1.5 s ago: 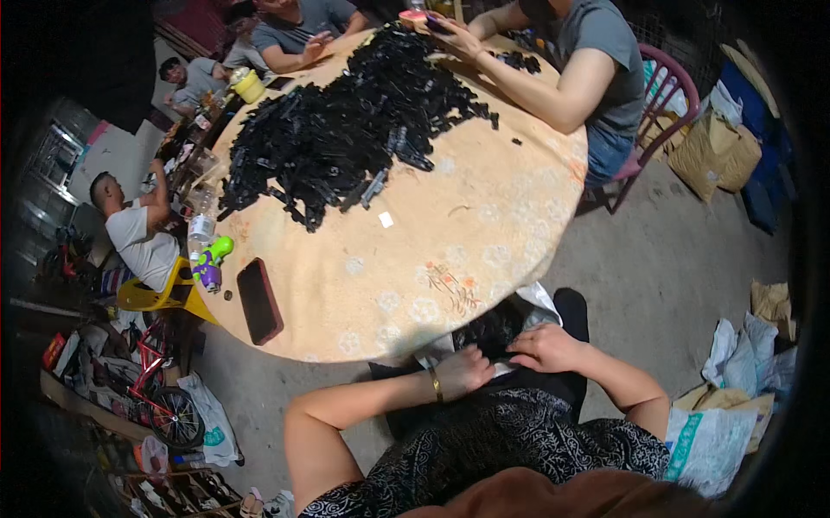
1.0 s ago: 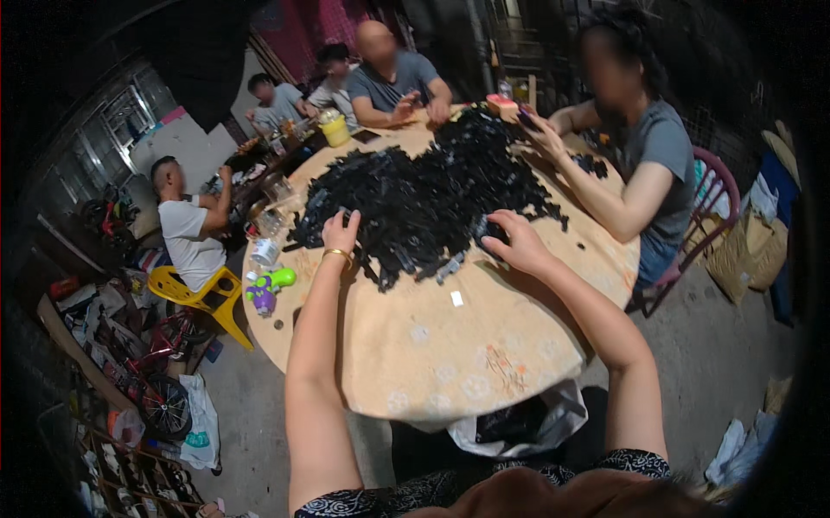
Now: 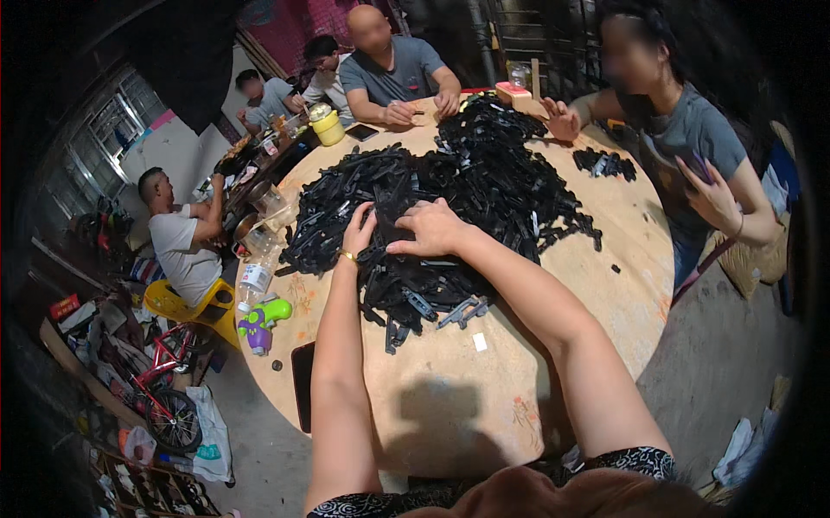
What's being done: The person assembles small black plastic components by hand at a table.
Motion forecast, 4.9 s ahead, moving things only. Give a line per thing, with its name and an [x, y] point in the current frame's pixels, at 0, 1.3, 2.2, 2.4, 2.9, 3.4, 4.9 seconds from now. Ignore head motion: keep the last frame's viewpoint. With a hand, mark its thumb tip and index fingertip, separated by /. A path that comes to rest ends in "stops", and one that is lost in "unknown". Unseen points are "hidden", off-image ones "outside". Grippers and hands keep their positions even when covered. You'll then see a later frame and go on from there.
heap of black plastic parts: [415, 265] [463, 300] [450, 292] stops
long black plastic piece: hidden hidden [524, 367] [485, 326] [471, 321] [473, 315] [524, 382]
left hand: [375, 212]/[371, 202] [444, 252]/[440, 225] [514, 369]/[524, 364] [487, 334]/[493, 322] [478, 322]/[481, 319] [475, 325]/[483, 306] [520, 387]/[521, 367]
right hand: [390, 253]/[404, 230] [504, 258]/[514, 253] [504, 261]/[506, 250] [493, 260]/[499, 247] [500, 261]/[506, 243] [492, 327]/[482, 314] [566, 258]/[553, 245]

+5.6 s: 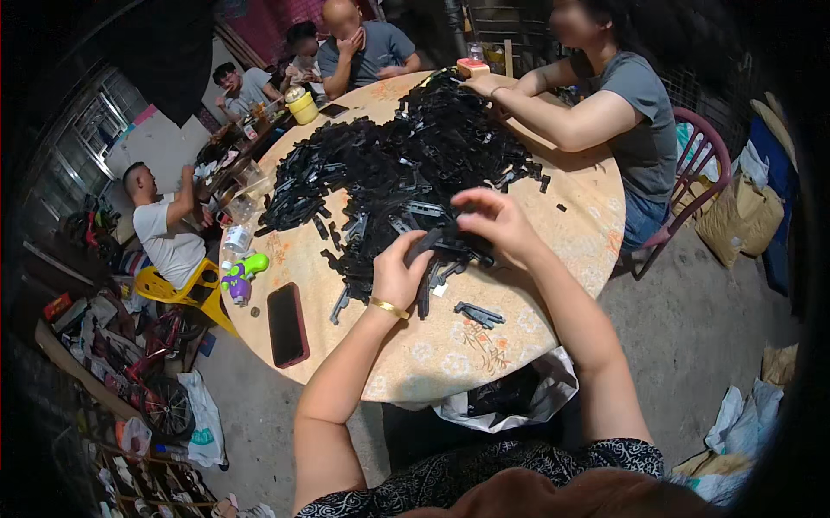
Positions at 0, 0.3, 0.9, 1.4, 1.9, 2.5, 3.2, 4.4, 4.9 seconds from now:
long black plastic piece: [423, 245] [424, 244] [434, 254] [436, 251] [452, 263] [464, 301] [464, 301] [464, 301] hidden
long black plastic piece: hidden hidden hidden hidden hidden hidden [435, 240] [437, 249] [481, 302]
left hand: [424, 253]/[422, 236] [432, 258]/[428, 229] [432, 266]/[428, 241] [436, 265]/[433, 243] [447, 276]/[447, 254] [453, 266]/[447, 263] [427, 242]/[432, 231] [433, 261]/[431, 239] [476, 311]/[479, 295]
right hand: [463, 225]/[458, 206] [442, 250]/[438, 236] [446, 272]/[437, 243] [450, 264]/[447, 244] [468, 222]/[467, 214] [519, 218]/[513, 209] [441, 249]/[441, 233] [447, 262]/[447, 245] [504, 188]/[500, 179]

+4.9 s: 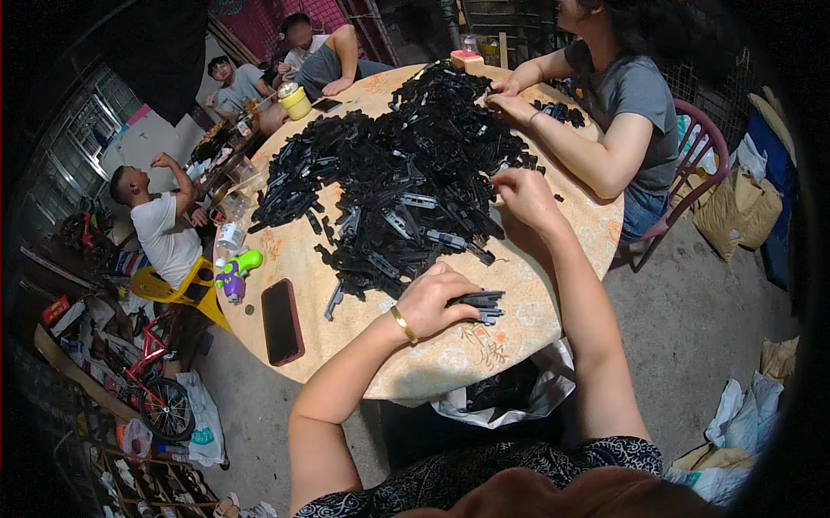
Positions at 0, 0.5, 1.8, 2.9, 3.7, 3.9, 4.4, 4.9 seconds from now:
long black plastic piece: hidden hidden [423, 231] [436, 246] [437, 247] [436, 249] [465, 303] [460, 300]
left hand: [472, 308]/[476, 292] [441, 259]/[449, 241] [412, 238]/[418, 224] [432, 256]/[439, 235] [429, 261]/[428, 236] [430, 261]/[429, 239] [454, 306]/[459, 285] [424, 273]/[435, 262]
right hand: [499, 183]/[495, 173] [499, 205]/[479, 194] [491, 211]/[491, 208] [448, 251]/[437, 233] [445, 261]/[443, 235] [443, 259]/[443, 238] [477, 250]/[485, 234] [462, 231]/[451, 210]

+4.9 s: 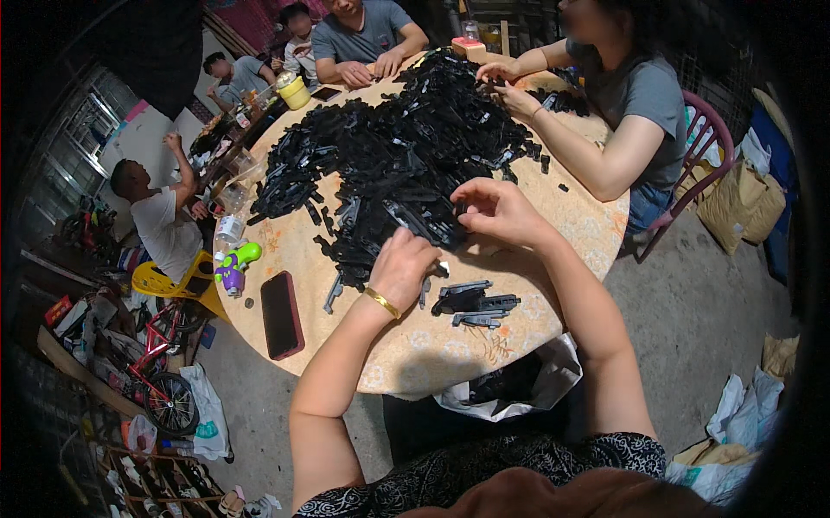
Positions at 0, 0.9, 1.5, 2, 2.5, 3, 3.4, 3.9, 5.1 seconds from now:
long black plastic piece: hidden [422, 232] [433, 241] [434, 240] [431, 241] [473, 288] [467, 285] stops
long black plastic piece: [424, 291] [424, 291] [424, 291] [424, 291] [424, 291] [430, 279] [434, 271] [409, 233] [434, 239]
left hand: [427, 265]/[438, 254] [427, 246]/[423, 226] [431, 249]/[427, 230] [432, 250]/[431, 230] [425, 247]/[426, 228] [460, 282]/[449, 275] [439, 278]/[424, 272] [412, 229]/[412, 219] [428, 252]/[425, 231]
right hand: [466, 222]/[454, 200] [444, 247]/[438, 231] [445, 252]/[442, 229] [441, 253]/[443, 234] [443, 251]/[443, 228] [460, 227]/[461, 221] [450, 244]/[456, 231] [443, 228]/[443, 212] [446, 252]/[445, 230]

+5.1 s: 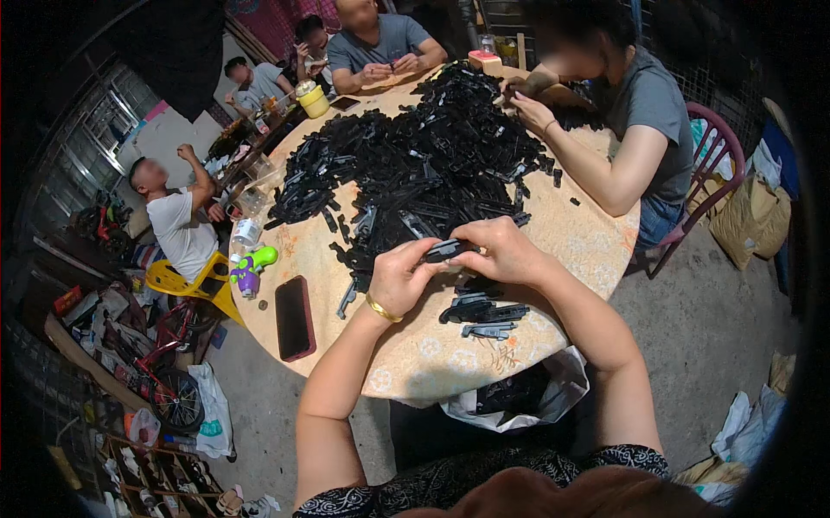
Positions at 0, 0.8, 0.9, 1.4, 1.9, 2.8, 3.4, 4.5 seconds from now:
long black plastic piece: [446, 249] [485, 287] [481, 292] [481, 292] [481, 292] [481, 292] [481, 292] hidden
long black plastic piece: hidden hidden hidden hidden [405, 243] [429, 243] [441, 245] [481, 287]
left hand: [439, 261]/[438, 240] [465, 307]/[468, 293] [447, 271]/[443, 260] [414, 254]/[409, 243] [397, 222]/[407, 223] [434, 246]/[439, 229] [441, 255]/[439, 236] [468, 290]/[474, 277]
right hand: [457, 261]/[456, 240] [487, 207]/[483, 201] [488, 212]/[483, 204] [472, 225]/[466, 210] [455, 220]/[456, 209] [446, 252]/[436, 236] [455, 260]/[457, 237] [489, 187]/[486, 175]

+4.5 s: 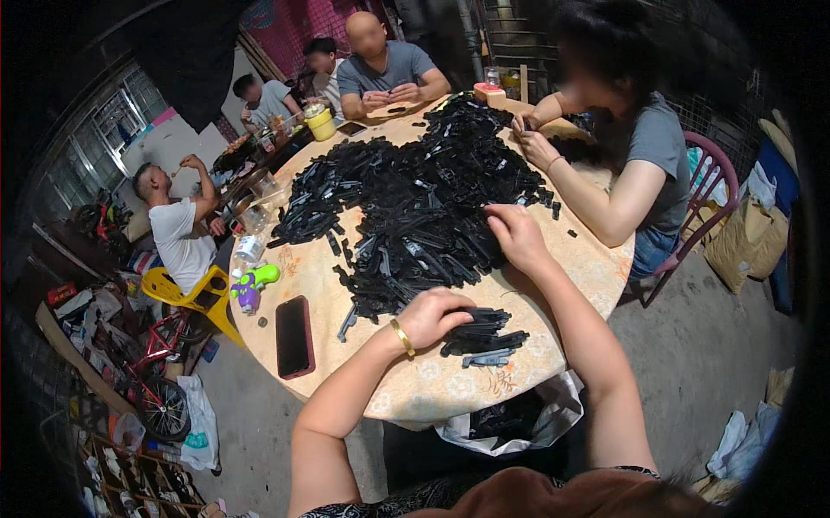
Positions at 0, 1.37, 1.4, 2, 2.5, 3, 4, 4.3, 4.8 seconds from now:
long black plastic piece: hidden [426, 277] [426, 275] [443, 281] [468, 306] [486, 329] stops
long black plastic piece: hidden hidden hidden hidden hidden hidden [433, 256] [441, 265] [456, 267]
left hand: [467, 318]/[473, 305] [444, 278]/[447, 266] [442, 278]/[445, 264] [450, 286]/[449, 268] [468, 313]/[471, 294] [457, 283]/[463, 256] [436, 265]/[427, 244] [443, 273]/[443, 252] [436, 278]/[452, 262]
right hand: [491, 219]/[488, 207] [447, 286]/[444, 269] [447, 287]/[444, 267] [458, 286]/[460, 268] [504, 206]/[503, 200] [510, 224]/[512, 213] [460, 254]/[453, 232] [469, 255]/[465, 242] [457, 274]/[455, 257]

